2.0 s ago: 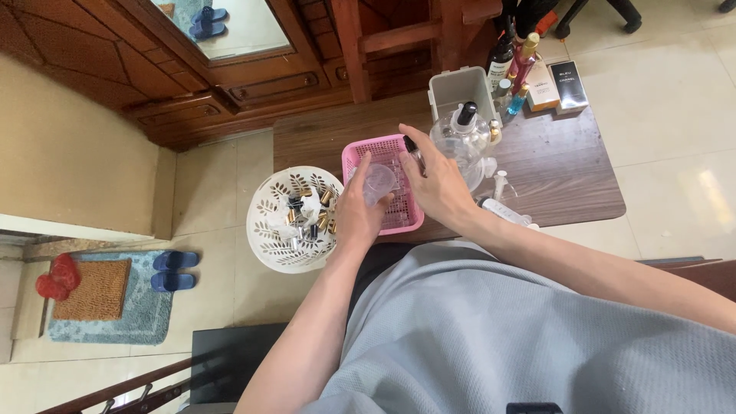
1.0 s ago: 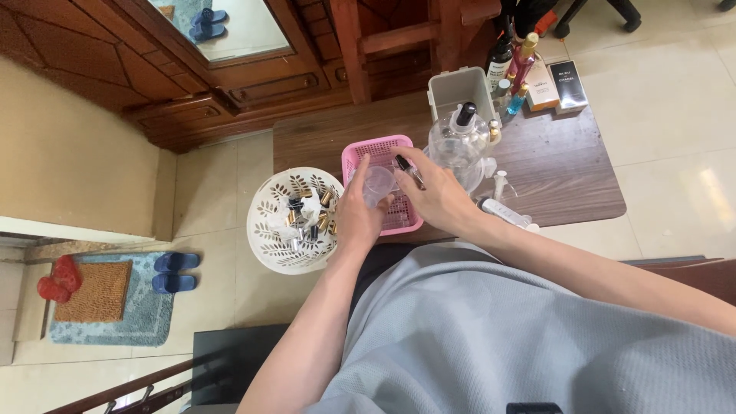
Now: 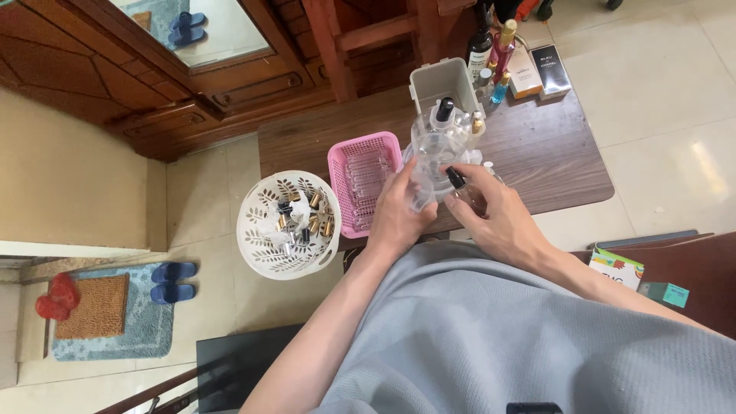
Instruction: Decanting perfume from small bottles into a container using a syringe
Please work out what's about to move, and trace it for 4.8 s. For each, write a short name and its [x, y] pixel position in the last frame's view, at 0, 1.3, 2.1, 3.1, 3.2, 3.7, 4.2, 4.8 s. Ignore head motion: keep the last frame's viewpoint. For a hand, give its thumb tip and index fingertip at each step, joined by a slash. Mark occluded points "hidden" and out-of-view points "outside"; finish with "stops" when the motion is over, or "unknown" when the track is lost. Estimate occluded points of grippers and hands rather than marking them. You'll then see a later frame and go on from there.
small clear plastic measuring cup: [421, 193] [418, 213] stops
glass vial with black sprayer: [466, 190] [463, 191] [458, 199] [447, 206] stops
crumpled white tissue: [300, 210] [300, 210] [300, 210] [299, 219] [305, 218] [285, 212] [284, 200] [275, 205]
left hand: [436, 207]/[415, 160] [434, 232]/[411, 184] [319, 211]/[313, 205] [319, 231]/[319, 225] [319, 223]/[317, 221] [295, 214]/[280, 211] [290, 208]/[282, 199] [272, 219]/[262, 221]
right hand: [450, 202]/[447, 171] [449, 204]/[444, 177] [444, 206]/[432, 182] [433, 212]/[420, 189] stops

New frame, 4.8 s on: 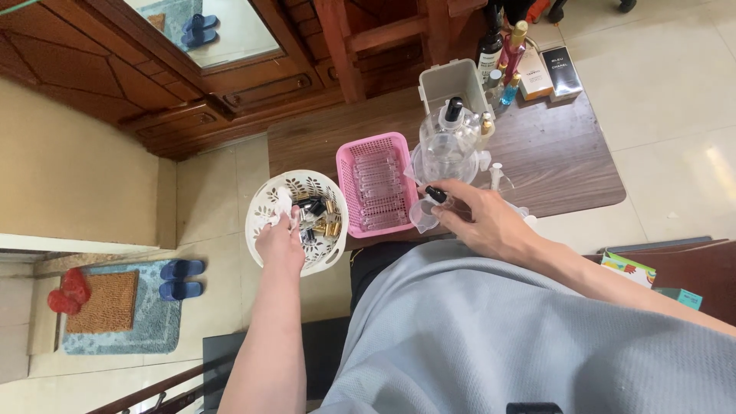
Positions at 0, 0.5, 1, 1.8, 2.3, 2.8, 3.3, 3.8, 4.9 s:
glass vial with black sprayer: [450, 202] [361, 177] [382, 181] [373, 187] [372, 183] [368, 184] [359, 184] [353, 189] [374, 203]
crumpled white tissue: [283, 205] [306, 184] [362, 160] [351, 164] [359, 161] [379, 153] [372, 169] [374, 174] [377, 184]
left hand: [280, 218]/[270, 220] [315, 193]/[313, 175] [367, 181]/[357, 153] [339, 168]/[344, 165] [357, 179]/[354, 171] [379, 177]/[380, 172] [359, 174]/[363, 159] [349, 177]/[357, 166] [388, 213]/[389, 193]
right hand: [438, 214]/[427, 188] [355, 192]/[347, 162] [377, 194]/[366, 160] [369, 201]/[360, 152] [363, 200]/[356, 147] [372, 199]/[360, 159] [377, 189]/[372, 179] [374, 184]/[379, 181] [371, 190]/[373, 172]

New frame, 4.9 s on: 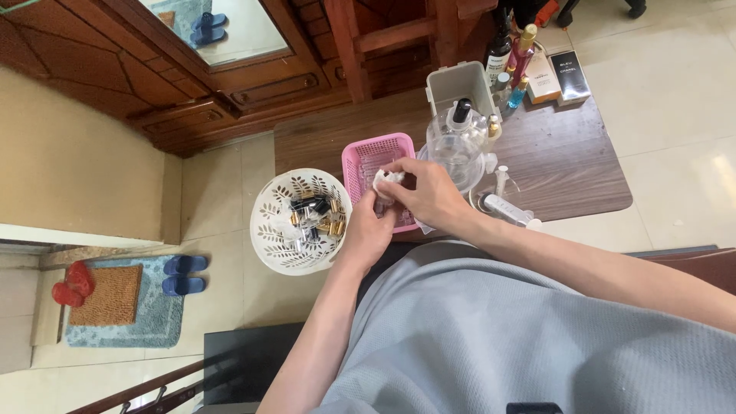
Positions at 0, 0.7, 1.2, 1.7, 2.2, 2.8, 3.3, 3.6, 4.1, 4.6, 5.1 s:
glass vial with black sprayer: [381, 202] [374, 204] [372, 206] [370, 202] [374, 201] [374, 202] [373, 205] [375, 201] [387, 201] [376, 193] [366, 182]
crumpled white tissue: [386, 183] [377, 180] [372, 189] [387, 192] [381, 184] [392, 172] [385, 189] [385, 181] [384, 165] [374, 162] [378, 162]
left hand: [395, 213]/[396, 193] [385, 208]/[381, 185] [387, 212]/[372, 172] [384, 206]/[375, 174] [393, 207]/[380, 185] [388, 209]/[381, 191] [391, 208]/[386, 191] [392, 197]/[383, 187] [386, 188]/[386, 182] [359, 175]/[368, 162] [362, 169]/[380, 166]
right hand: [379, 189]/[380, 171] [381, 193]/[376, 181] [382, 200]/[380, 187] [383, 197]/[385, 185] [390, 183]/[388, 189] [396, 167]/[389, 170] [389, 185]/[384, 183] [387, 179]/[382, 173] [393, 162]/[382, 159] [380, 176]/[374, 164] [384, 168]/[377, 160]

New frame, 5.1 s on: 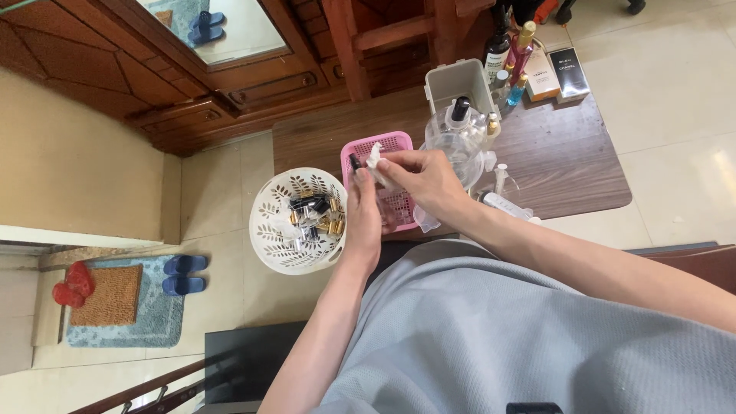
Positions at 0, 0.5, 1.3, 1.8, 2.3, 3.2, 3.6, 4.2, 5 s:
glass vial with black sprayer: [365, 182] [355, 188] [362, 189] [377, 188] [356, 191] [375, 206] [372, 211] [360, 211] [350, 192]
crumpled white tissue: [376, 161] [375, 184] [388, 193] [375, 175] [385, 171] [384, 191] [383, 207] [391, 205] [392, 197]
left hand: [360, 169]/[378, 166] [350, 165]/[368, 161] [369, 183]/[370, 178] [368, 182]/[372, 169] [357, 179]/[345, 169] [393, 211]/[384, 193] [393, 215]/[386, 202] [375, 199]/[375, 192] [334, 178]/[346, 165]
right hand: [383, 167]/[375, 160] [375, 198]/[372, 192] [384, 193]/[387, 191] [379, 187]/[378, 174] [395, 175]/[388, 163] [389, 184]/[384, 179] [383, 196]/[373, 188] [391, 190]/[386, 187] [395, 193]/[394, 180]

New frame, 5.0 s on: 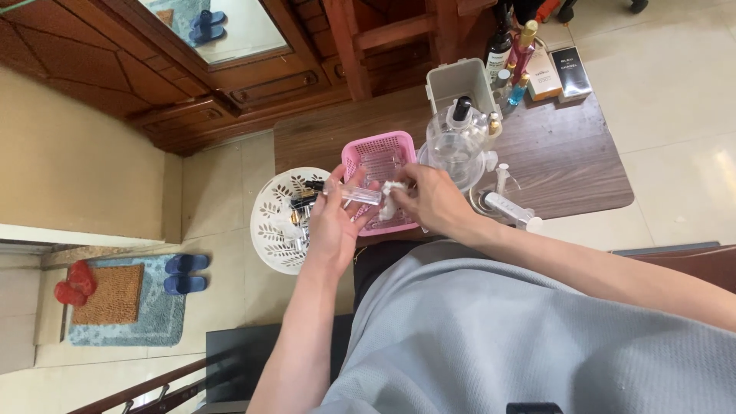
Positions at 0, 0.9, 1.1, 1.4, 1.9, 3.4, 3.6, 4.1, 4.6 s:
glass vial with black sprayer: [348, 192] [350, 219] [308, 215] [291, 226] [326, 204] [387, 183] stops
crumpled white tissue: [390, 198] [367, 202] [321, 199] [307, 221] stops
black vial cap: [462, 108] [462, 108] [462, 108] [462, 108] hidden [497, 96] [502, 109] [515, 118] [522, 122]
left hand: [333, 178]/[345, 165] [360, 201]/[366, 210] [323, 199]/[319, 208] [308, 222]/[297, 221] [336, 199]/[342, 201] [408, 177]/[406, 156] [409, 178]/[406, 156] [411, 183]/[411, 163] [413, 182]/[413, 160]
right hand: [393, 194]/[392, 180] [378, 210]/[368, 191] [382, 203]/[370, 192] [436, 129]/[423, 95] [458, 123]/[443, 110] [465, 93]/[485, 96] [474, 100]/[485, 104] [485, 104]/[494, 123] [531, 91]/[515, 145]

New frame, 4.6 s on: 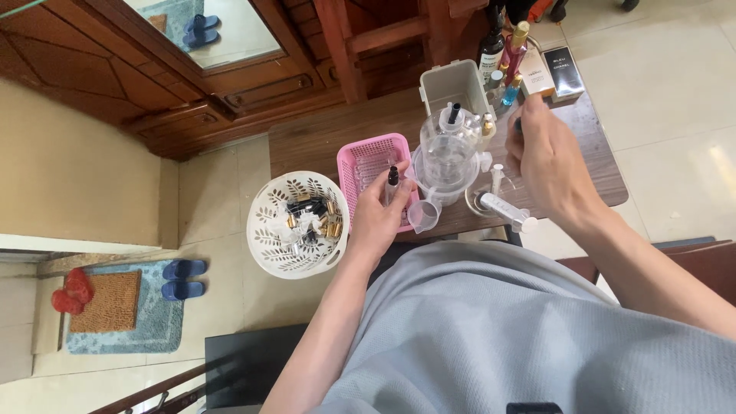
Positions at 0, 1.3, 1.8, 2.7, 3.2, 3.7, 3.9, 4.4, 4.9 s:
glass vial with black sprayer: [390, 187] [415, 204] [412, 197] [412, 200] [414, 211] [413, 207] [414, 206] [413, 205] [434, 194]
black vial cap: [519, 127] hidden [444, 178] [444, 182] [450, 192] [452, 194] [448, 194] [450, 192] [461, 187]
left hand: [412, 186]/[411, 164] [434, 209]/[437, 187] [439, 201]/[436, 176] [439, 198]/[438, 180] [436, 215]/[440, 196] [439, 213]/[438, 193] [438, 214]/[435, 192] [436, 214]/[432, 193] [445, 206]/[436, 182]
right hand: [528, 96]/[512, 149] [435, 191]/[435, 184] [430, 182]/[424, 161] [429, 185]/[424, 160] [439, 191]/[429, 171] [436, 197]/[431, 184] [435, 198]/[421, 177] [445, 197]/[433, 187] [456, 194]/[441, 178]

